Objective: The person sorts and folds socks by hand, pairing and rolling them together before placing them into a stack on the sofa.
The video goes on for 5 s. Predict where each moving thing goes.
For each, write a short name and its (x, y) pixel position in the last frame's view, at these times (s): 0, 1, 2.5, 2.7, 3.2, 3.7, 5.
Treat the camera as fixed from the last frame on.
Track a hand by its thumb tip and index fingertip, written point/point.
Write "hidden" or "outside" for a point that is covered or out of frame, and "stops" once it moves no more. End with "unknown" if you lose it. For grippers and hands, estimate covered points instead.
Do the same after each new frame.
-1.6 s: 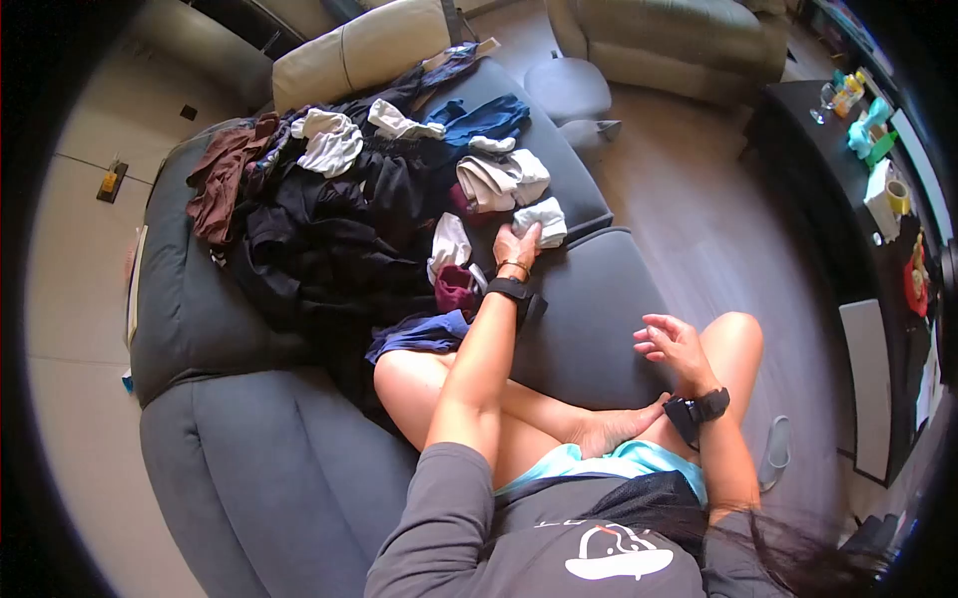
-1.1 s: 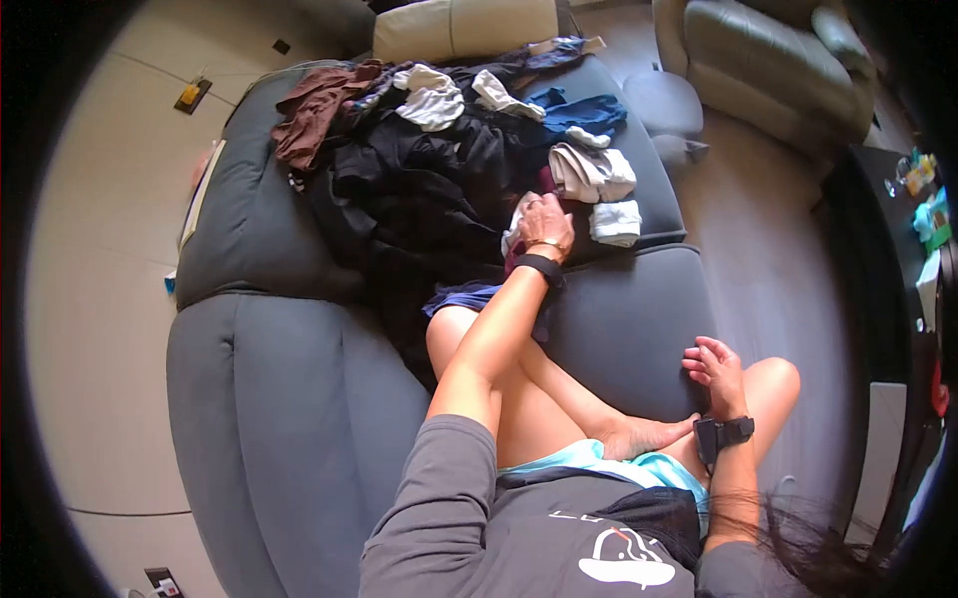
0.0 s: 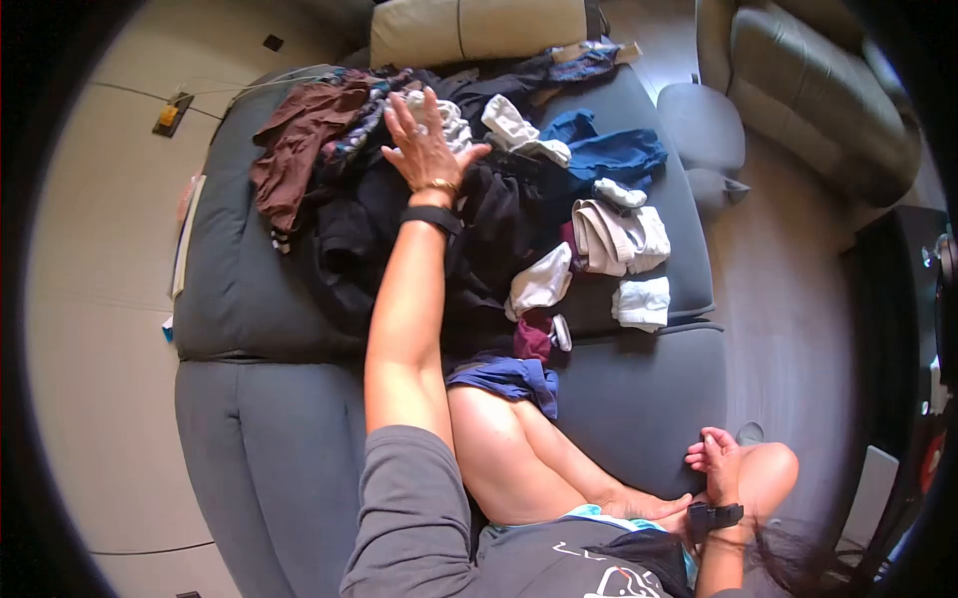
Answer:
cream sock with brown cuff: hidden hidden (610, 425) (602, 435) (675, 443) (686, 474) (650, 504)
white sock: hidden hidden (617, 360) (617, 360) (611, 368) (599, 359) (626, 434)
left hand: (486, 147)/(432, 88) (533, 134)/(487, 113) (584, 357)/(582, 352) (562, 335)/(558, 329) (593, 367)/(577, 360) (575, 359)/(570, 347) (649, 496)/(643, 483)
right hand: (711, 433)/(704, 430) (706, 420)/(700, 418) (652, 453)/(657, 433) (608, 466)/(628, 435) (731, 466)/(731, 443) (703, 496)/(708, 482) (665, 527)/(668, 496)

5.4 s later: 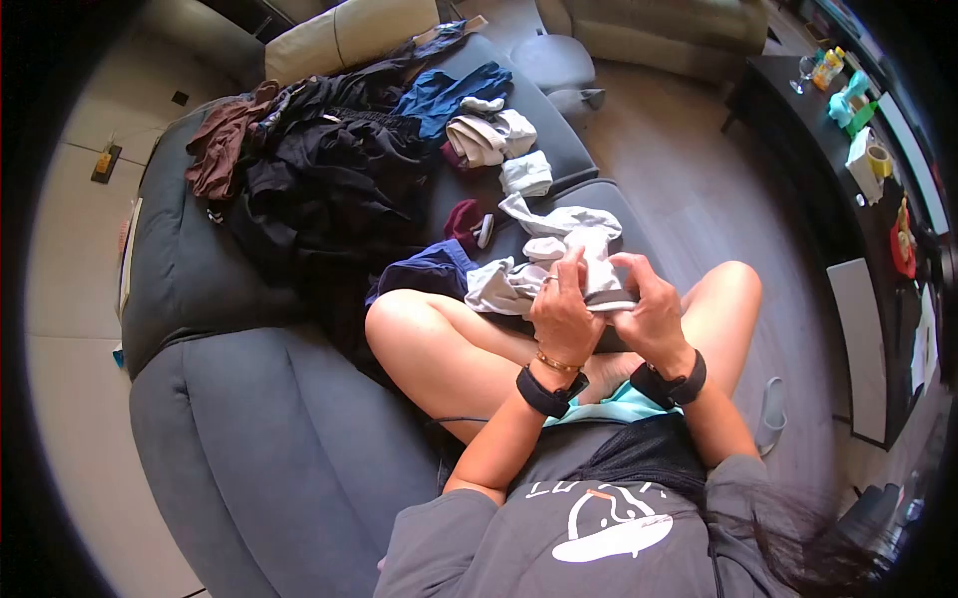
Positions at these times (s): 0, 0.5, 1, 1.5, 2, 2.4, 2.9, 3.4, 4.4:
cream sock with brown cuff: (600, 277) (615, 309) (614, 341) (617, 274) (633, 264) (619, 263) (619, 265) (605, 258) (609, 251)
white sock with black stripes: (569, 218) (569, 218) (569, 218) (569, 218) (569, 218) (553, 210) (486, 215) stops
white sock: (543, 248) (543, 248) (543, 248) (543, 248) (543, 248) (521, 225) hidden hidden hidden
left hand: (604, 286)/(581, 247) (608, 300)/(605, 270) (649, 321)/(653, 299) (551, 240)/(559, 253) (574, 239)/(575, 252) (549, 252)/(552, 219) (576, 234)/(562, 208) (544, 248)/(550, 224) (550, 223)/(557, 227)
right hand: (612, 295)/(617, 259) (627, 314)/(615, 308) (676, 353)/(606, 328) (656, 284)/(628, 270) (698, 248)/(695, 240) (665, 277)/(665, 257) (666, 275)/(662, 261) (652, 285)/(652, 253) (656, 253)/(665, 211)

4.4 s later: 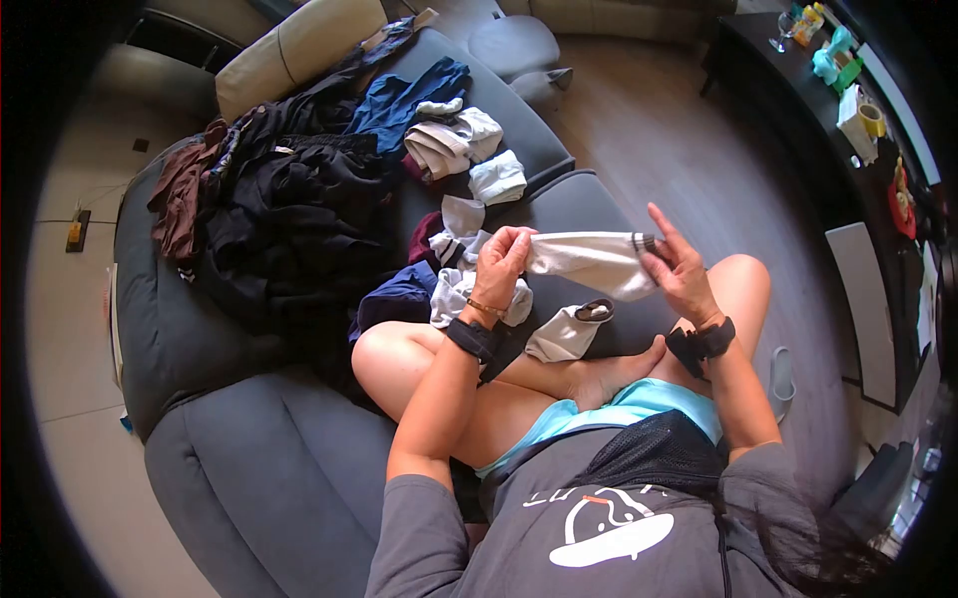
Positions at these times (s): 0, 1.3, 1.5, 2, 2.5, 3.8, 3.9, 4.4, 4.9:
cream sock with brown cuff: (593, 262) (582, 254) (579, 258) (554, 255) stops
cream sock with brown cuff: (567, 330) (567, 330) (567, 330) (568, 340) (575, 297) (583, 292) (585, 290) (602, 292) (585, 280)
left hand: (526, 235)/(534, 237) (573, 274)/(562, 267) (555, 258)/(529, 258) (572, 325)/(568, 312) (569, 279)/(564, 283) (584, 287)/(589, 275) (584, 287)/(588, 275) (604, 323)/(601, 295) (598, 291)/(581, 265)
right hand: (645, 257)/(651, 209) (612, 286)/(607, 273) (619, 297)/(616, 278) (596, 333)/(591, 318) (621, 276)/(613, 274) (600, 301)/(599, 281) (605, 298)/(602, 277) (628, 303)/(624, 258) (594, 315)/(586, 276)

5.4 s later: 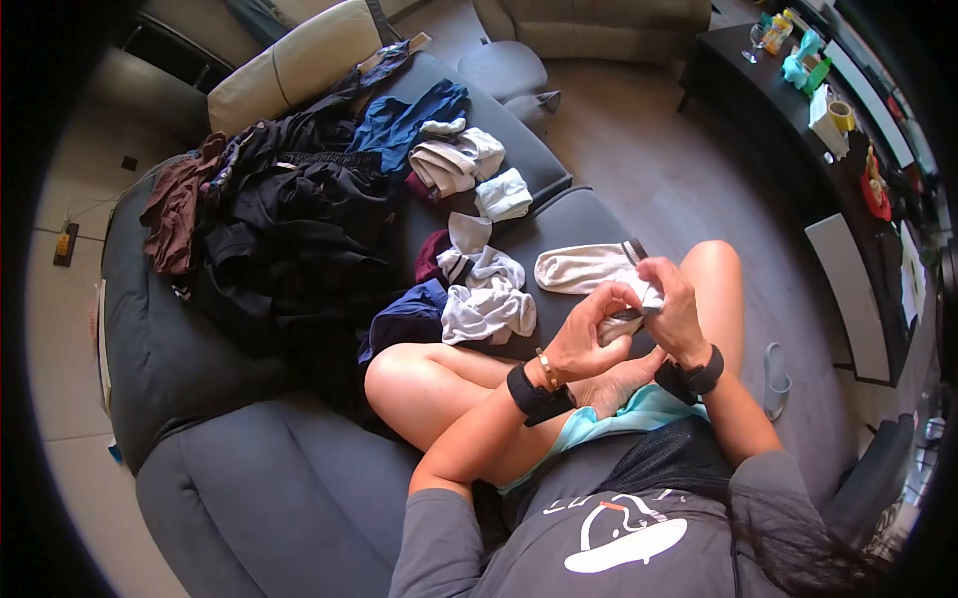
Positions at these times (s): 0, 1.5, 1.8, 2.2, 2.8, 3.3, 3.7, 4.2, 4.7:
cream sock with brown cuff: (629, 305) (630, 293) (628, 292) (619, 284) (631, 271) (624, 276) (616, 273) (614, 265) (600, 278)
left hand: (629, 336)/(636, 303) (595, 275)/(599, 268) (608, 294)/(610, 279) (585, 277)/(586, 280) (575, 264)/(572, 257) (599, 279)/(602, 282) (575, 271)/(579, 289) (532, 254)/(550, 260) (554, 262)/(565, 241)
right hand: (639, 288)/(643, 271) (679, 290)/(621, 277) (643, 310)/(612, 277) (627, 300)/(609, 281) (656, 275)/(638, 259) (627, 293)/(619, 264) (634, 282)/(626, 262) (667, 258)/(662, 262) (649, 280)/(637, 246)

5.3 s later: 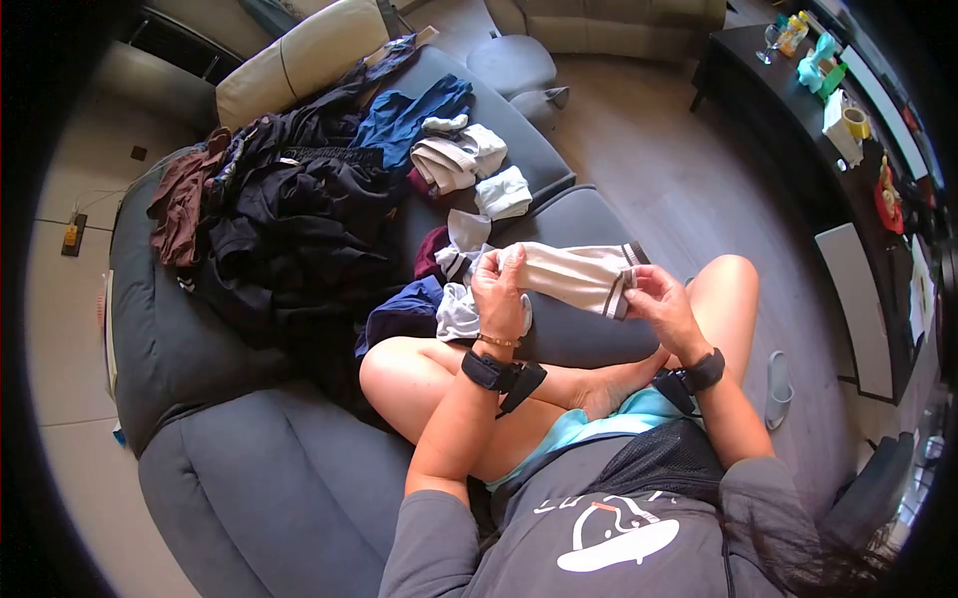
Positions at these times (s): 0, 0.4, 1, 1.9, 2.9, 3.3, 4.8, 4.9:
cream sock with brown cuff: (572, 281) (590, 294) (567, 289) (567, 298) (628, 285) (629, 288) (607, 291) (604, 280)
left hand: (517, 250)/(514, 251) (541, 258)/(545, 254) (537, 252)/(543, 258) (541, 264)/(552, 267) (581, 292)/(577, 281) (583, 296)/(580, 288) (565, 274)/(557, 285) (561, 259)/(556, 270)
right hand: (631, 298)/(625, 272) (647, 313)/(647, 295) (654, 282)/(643, 282) (606, 320)/(599, 305) (679, 271)/(671, 276) (678, 273)/(674, 275) (655, 273)/(656, 275) (651, 256)/(652, 257)

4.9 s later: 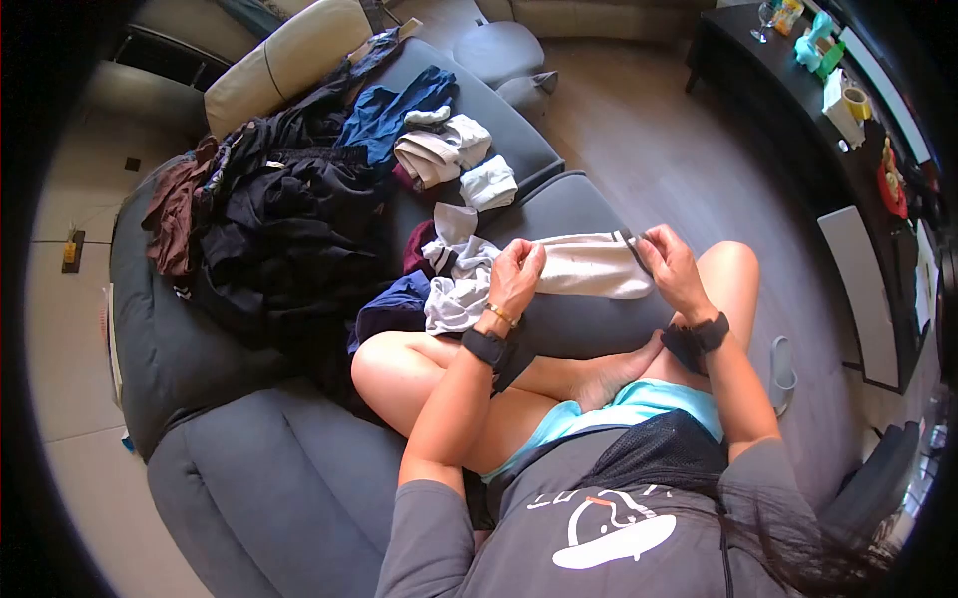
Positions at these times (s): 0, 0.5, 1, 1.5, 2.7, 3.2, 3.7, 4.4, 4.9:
cream sock with brown cuff: (581, 242) (584, 247) (581, 242) (584, 255) (608, 244) (605, 250) (607, 246) (602, 264) (590, 269)
cream sock with brown cuff: (591, 269) (588, 261) (582, 259) (585, 264) (605, 251) (602, 259) (604, 255) (601, 268) (589, 274)
left hand: (547, 249)/(543, 260) (544, 239)/(534, 242) (581, 284)/(572, 242) (551, 260)/(533, 239) (596, 296)/(599, 275) (585, 263)/(577, 271) (600, 294)/(604, 262) (578, 281)/(590, 269) (571, 267)/(563, 266)
right hand: (639, 244)/(642, 244) (628, 230)/(634, 229) (597, 297)/(589, 250) (625, 258)/(631, 231) (617, 295)/(611, 277) (614, 269)/(625, 263) (627, 289)/(627, 272) (611, 282)/(605, 267) (607, 263)/(613, 264)

